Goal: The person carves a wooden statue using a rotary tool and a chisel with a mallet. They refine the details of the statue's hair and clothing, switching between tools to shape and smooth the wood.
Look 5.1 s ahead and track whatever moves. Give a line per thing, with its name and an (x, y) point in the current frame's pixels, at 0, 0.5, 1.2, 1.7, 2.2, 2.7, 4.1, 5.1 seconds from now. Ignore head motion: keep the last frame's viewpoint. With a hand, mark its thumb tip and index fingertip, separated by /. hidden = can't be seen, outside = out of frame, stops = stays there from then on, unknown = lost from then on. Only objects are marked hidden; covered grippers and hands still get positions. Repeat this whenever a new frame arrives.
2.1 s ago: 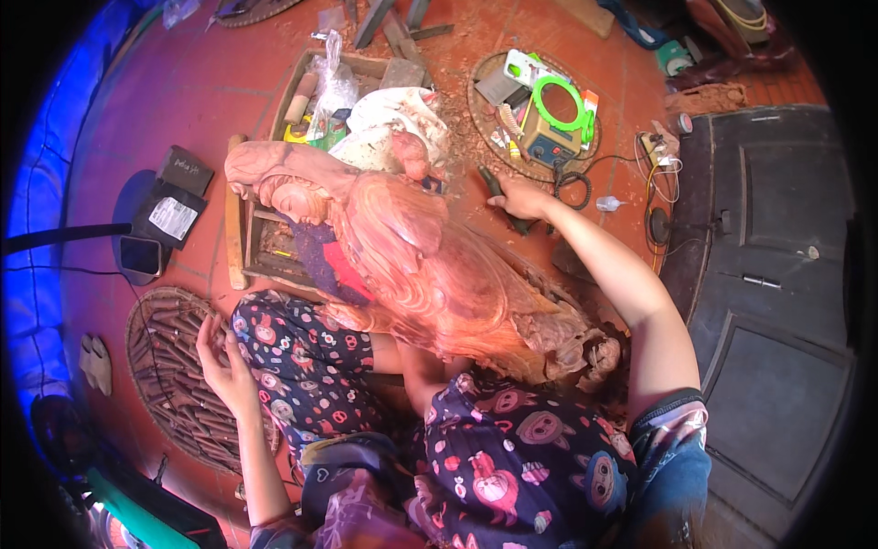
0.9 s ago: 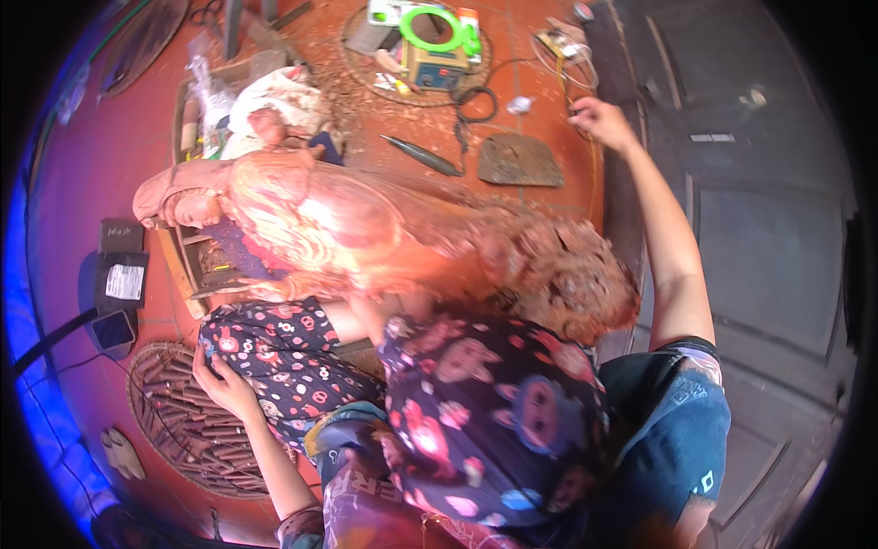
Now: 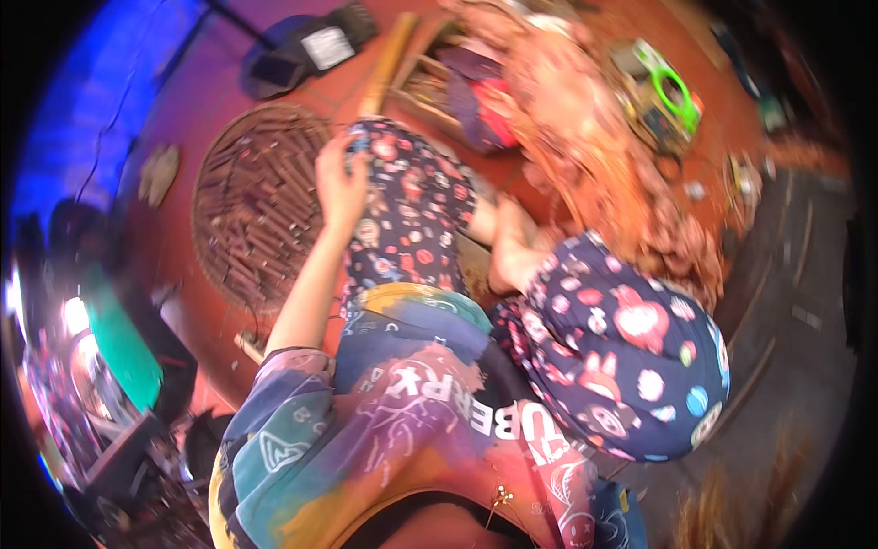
long wooden mallet stick: (387, 69) (408, 71) (303, 84) (632, 239) (656, 315) (642, 316) (630, 319) (635, 310)
wood-handled carving chisel: hidden hidden hidden hidden (299, 195) (504, 166) (581, 219) (583, 208)
left hand: (362, 155)/(352, 137) (403, 120)/(382, 112) (285, 176)/(316, 147) (338, 197)/(383, 202) (309, 183)/(299, 189) (495, 180)/(511, 164) (556, 298)/(556, 264) (566, 283)/(559, 247)
right hand: (525, 274)/(517, 274) (523, 209)/(512, 215) (476, 204)/(468, 214) (623, 194)/(601, 166) (682, 257)/(686, 224) (646, 298)/(649, 284) (647, 285)/(645, 290) (644, 284)/(651, 282)

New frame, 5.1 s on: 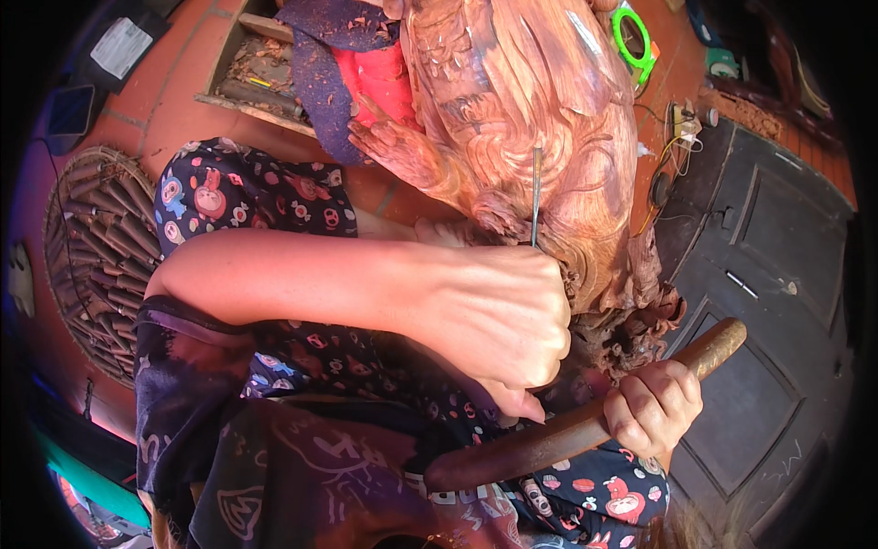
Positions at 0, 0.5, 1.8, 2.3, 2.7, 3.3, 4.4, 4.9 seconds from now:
long wooden mallet stick: (590, 425) (606, 413) (587, 416) (611, 405) (624, 396) (654, 390) (697, 366) (702, 350)
wood-handled carving chisel: (531, 279) (541, 290) (528, 280) (527, 274) (532, 271) (547, 278) (582, 259) (591, 248)
left hand: (512, 409)/(499, 352) (511, 414)/(515, 368) (516, 408)/(498, 344) (524, 401)/(505, 339) (528, 406)/(506, 343) (566, 422)/(540, 347) (624, 388)/(583, 324) (634, 387)/(605, 313)
right hand: (601, 374)/(613, 398) (626, 348)/(642, 388) (605, 351)/(618, 386) (639, 336)/(654, 370) (660, 330)/(669, 364) (687, 318)/(700, 346) (717, 268)/(731, 295) (710, 261)/(726, 284)

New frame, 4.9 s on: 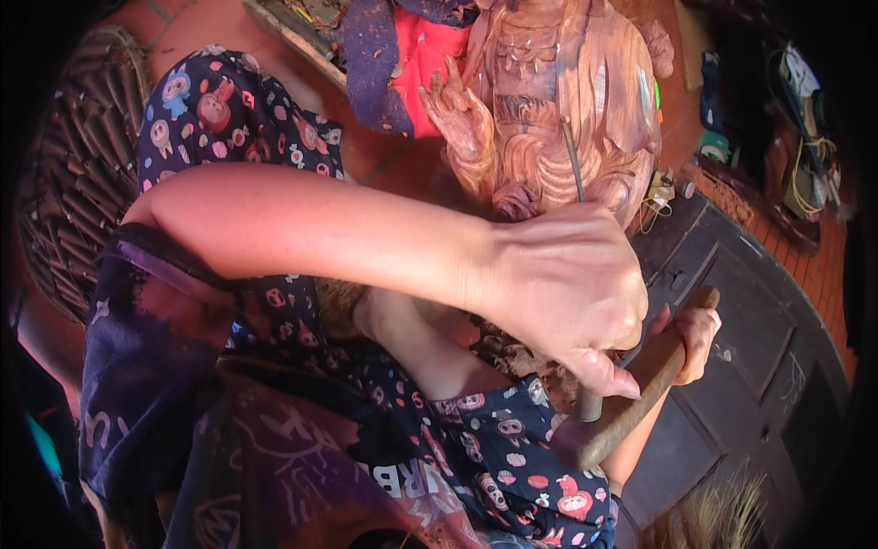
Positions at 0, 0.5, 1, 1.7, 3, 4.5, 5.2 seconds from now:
long wooden mallet stick: (650, 382) (641, 380) (631, 406) (643, 393) (641, 399) (616, 432) (625, 420)
wood-handled carving chisel: (584, 268) (604, 225) (575, 284) (584, 281) (580, 265) (565, 283) (577, 279)
left hand: (603, 396)/(582, 328) (590, 385)/(575, 324) (592, 414)/(567, 350) (610, 404)/(574, 333) (600, 393)/(567, 321) (579, 406)/(553, 342) (600, 404)/(562, 327)
right hand: (671, 306)/(681, 329) (659, 302)/(671, 323) (649, 321)/(664, 346) (655, 304)/(669, 327) (653, 320)/(666, 341) (632, 361)/(652, 378) (640, 346)/(657, 363)

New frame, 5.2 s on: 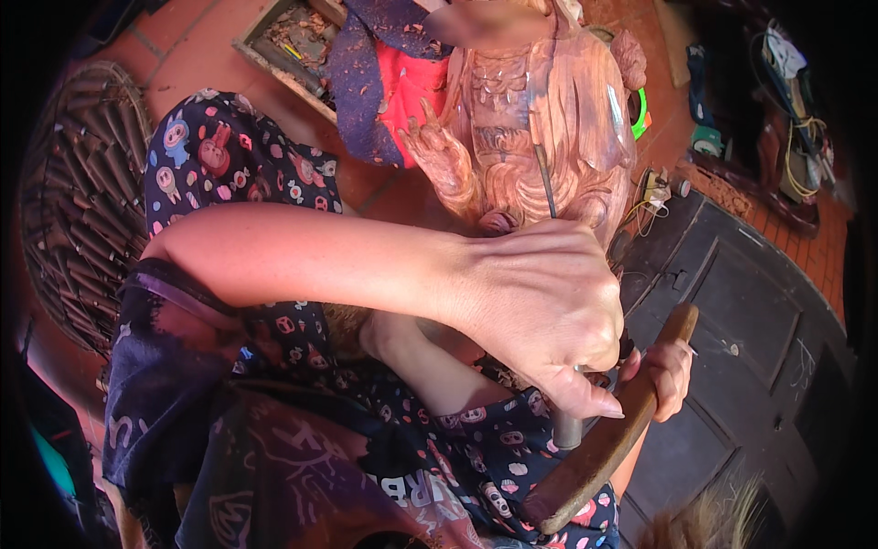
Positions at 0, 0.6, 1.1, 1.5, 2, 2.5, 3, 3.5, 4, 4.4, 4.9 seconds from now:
long wooden mallet stick: (624, 423) (624, 404) (621, 400) (618, 426) (577, 433) (541, 439) (536, 436) (533, 435) (568, 425) (581, 429) (595, 426)
wood-handled carving chisel: (560, 292) (550, 284) (557, 253) (533, 344) (503, 327) (502, 309) (498, 297) (494, 293) (496, 293) (506, 299) (515, 299)
left hand: (590, 410)/(547, 339) (578, 398)/(538, 330) (546, 400)/(524, 334) (539, 451)/(551, 420) (490, 427)/(475, 385) (490, 405)/(466, 362) (479, 391)/(457, 350) (476, 383)/(453, 345) (479, 383)/(456, 343) (502, 394)/(474, 354) (519, 397)/(490, 354)
right hand: (635, 350)/(653, 365) (634, 336)/(652, 350) (626, 335)/(645, 351) (621, 365)/(649, 385) (586, 372)/(609, 403) (551, 385)/(567, 413) (545, 385)/(561, 409) (545, 383)/(561, 407) (596, 365)/(608, 396) (607, 368)/(625, 397) (622, 366)/(638, 394)

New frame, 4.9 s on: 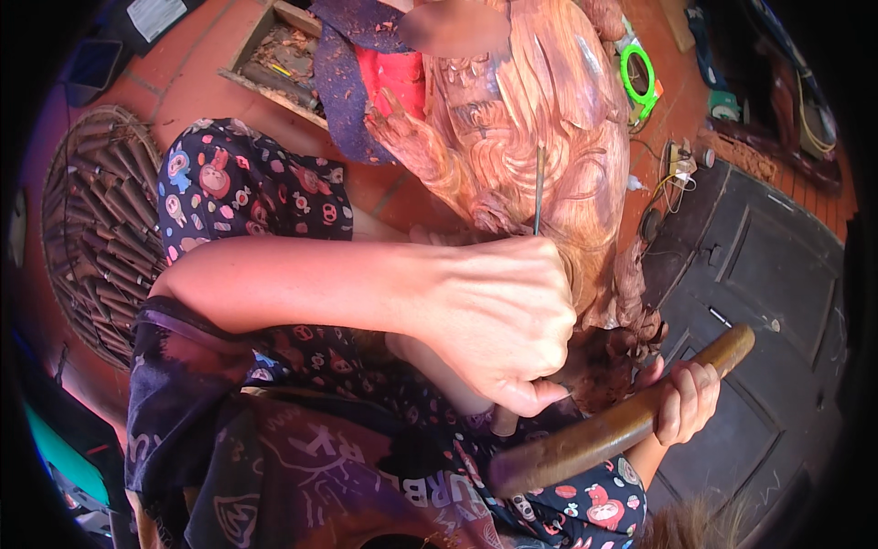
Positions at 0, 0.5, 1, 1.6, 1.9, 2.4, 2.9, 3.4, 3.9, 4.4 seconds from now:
long wooden mallet stick: (628, 421) (633, 410) (644, 401) (655, 402) (647, 387) (651, 379) (655, 390) (656, 385) (628, 411) (590, 433)
wood-handled carving chisel: (527, 285) (537, 283) (548, 282) (557, 279) (556, 276) (560, 275) (565, 267) (569, 256) (531, 285) (507, 283)
left hand: (538, 392)/(503, 347) (550, 388)/(513, 344) (566, 385)/(526, 340) (584, 380)/(542, 338) (588, 377)/(542, 332) (596, 370)/(546, 325) (608, 373)/(552, 321) (622, 360)/(564, 313) (546, 403)/(514, 358) (499, 393)/(481, 348)
right hand: (656, 353)/(673, 383) (668, 349)/(682, 375) (675, 336)/(692, 363) (670, 331)/(691, 350) (673, 320)/(687, 342) (671, 315)/(688, 331) (670, 322)/(687, 338) (661, 315)/(680, 329) (640, 340)/(666, 359) (600, 364)/(630, 395)

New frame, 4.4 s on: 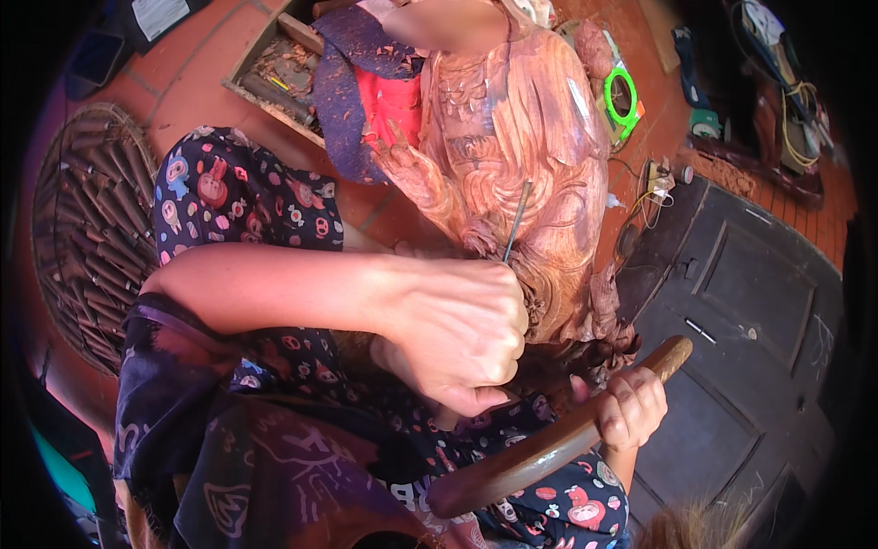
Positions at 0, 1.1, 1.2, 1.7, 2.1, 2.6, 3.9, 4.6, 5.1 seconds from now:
long wooden mallet stick: (569, 436) (597, 433) (590, 423) (606, 411) (618, 414) (623, 405) (563, 427) (519, 382) (527, 361)
wood-handled carving chisel: (491, 299) (499, 303) (503, 308) (511, 296) (517, 295) (528, 292) (398, 313) hidden hidden
left hand: (485, 400)/(467, 359) (509, 396)/(481, 357) (515, 406)/(485, 364) (529, 393)/(495, 352) (540, 390)/(504, 348) (556, 386)/(519, 344) (473, 368)/(445, 321) (120, 323)/(116, 324) (130, 285)/(125, 293)
right hand: (577, 373)/(606, 401) (623, 368)/(640, 394) (623, 369)/(642, 394) (638, 350)/(655, 374) (642, 350)/(659, 371) (650, 338)/(666, 356) (576, 371)/(593, 392) (539, 378)/(545, 362) (539, 369)/(557, 348)

